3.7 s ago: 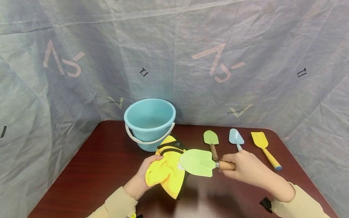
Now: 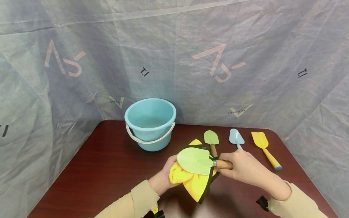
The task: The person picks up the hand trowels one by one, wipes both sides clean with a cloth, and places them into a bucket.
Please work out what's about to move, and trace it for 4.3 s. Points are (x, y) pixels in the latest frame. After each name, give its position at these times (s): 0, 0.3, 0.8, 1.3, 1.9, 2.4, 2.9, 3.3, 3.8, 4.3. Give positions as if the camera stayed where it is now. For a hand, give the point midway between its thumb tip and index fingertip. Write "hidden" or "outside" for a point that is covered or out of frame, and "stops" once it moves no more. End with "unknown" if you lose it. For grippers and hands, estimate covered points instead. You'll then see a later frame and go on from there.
yellow cloth with black trim: (193, 179) (192, 179) (182, 171) (174, 165) (163, 162) (154, 162) (151, 160) (148, 159) (151, 158) (154, 156)
green trowel with wooden handle: (204, 162) (204, 162) (206, 162) (207, 161) (208, 162) (209, 163) (207, 154) (198, 139) (182, 117) (168, 108)
left hand: (190, 158) (189, 156) (182, 155) (175, 153) (161, 153) (151, 153) unknown
right hand: (225, 169) (224, 170) (226, 169) (227, 169) (230, 169) (229, 170) (225, 162) (216, 145) (198, 126) (180, 113)

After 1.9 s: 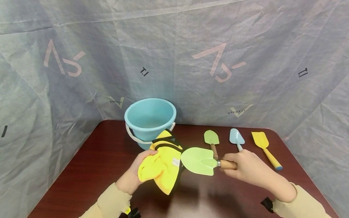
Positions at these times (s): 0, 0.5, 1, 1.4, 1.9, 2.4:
yellow cloth with black trim: (163, 163) (154, 162) (151, 161) (148, 159) (151, 158) (154, 156)
green trowel with wooden handle: (208, 162) (209, 163) (207, 155) (199, 139) (182, 117) (168, 108)
left hand: (161, 153) (151, 153) unknown
right hand: (230, 169) (229, 170) (225, 162) (216, 146) (198, 126) (180, 113)

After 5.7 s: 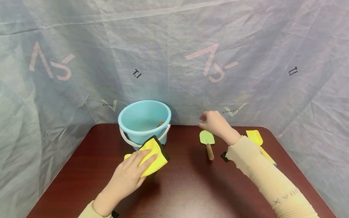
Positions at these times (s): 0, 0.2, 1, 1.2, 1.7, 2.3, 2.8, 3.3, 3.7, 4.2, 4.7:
yellow cloth with black trim: hidden (151, 157) (154, 158) (155, 158) (153, 157) (150, 154) (146, 148) (148, 141) (157, 138) (171, 146) (179, 158)
green trowel with wooden handle: (208, 144) (208, 144) (208, 144) (208, 143) (211, 143) (216, 140) (221, 136) (219, 135) (214, 142) (202, 154) (199, 160)

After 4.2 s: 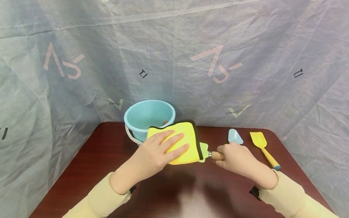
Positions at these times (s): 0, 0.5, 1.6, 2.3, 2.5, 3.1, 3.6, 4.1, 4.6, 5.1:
yellow cloth with black trim: (176, 143) (183, 155) (179, 160) (165, 163) (160, 163) (150, 158) (161, 148) (180, 152) (189, 159) (187, 160)
green trowel with wooden handle: (204, 153) (202, 158) (201, 162) (207, 166) stops
left hand: (180, 146) (186, 161) (180, 166) (167, 168) (162, 169) (150, 164) (163, 151) (183, 156) (192, 165) (188, 167)
right hand: (221, 160) (217, 162) (220, 165) (227, 168) (227, 167) (228, 169) (227, 169) (225, 168) stops

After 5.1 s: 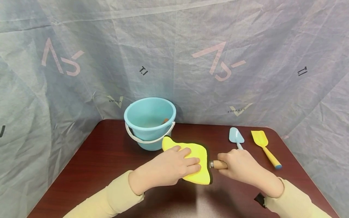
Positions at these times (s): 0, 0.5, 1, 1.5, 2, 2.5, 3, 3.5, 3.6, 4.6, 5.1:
yellow cloth with black trim: (189, 160) (182, 160) (172, 159) (162, 160) (152, 155) (161, 148) (179, 149) (191, 154) (192, 154) (191, 159) (185, 158)
left hand: (189, 168) (181, 166) (173, 165) (164, 166) (153, 160) (163, 152) (181, 153) (194, 159) (195, 160) (191, 167) (186, 165)
right hand: (225, 167) (228, 166) (231, 167) (234, 166) (234, 167) (232, 167) (228, 167) (226, 167) (226, 167) (227, 167) (230, 167)

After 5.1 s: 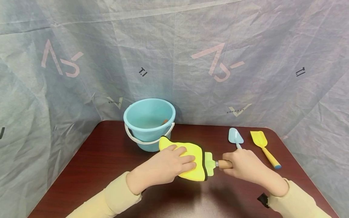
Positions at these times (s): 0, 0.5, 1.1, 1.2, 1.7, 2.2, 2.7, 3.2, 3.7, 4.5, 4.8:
yellow cloth with black trim: (185, 159) (177, 159) (169, 160) (166, 160) (158, 160) (163, 165) (172, 164) (186, 171) (194, 177) (194, 178) (189, 175)
green trowel with wooden handle: (209, 164) (210, 165) (211, 165) (212, 164) (214, 159) (212, 156) (211, 156) stops
left hand: (185, 166) (178, 166) (170, 166) (169, 166) (158, 164) (164, 163) (173, 158) (186, 161) (194, 164) (193, 169) (188, 167)
right hand: (229, 167) (230, 168) (231, 168) (232, 168) (236, 163) (235, 161) (234, 160) (230, 161) (228, 161) (229, 158) (230, 158)

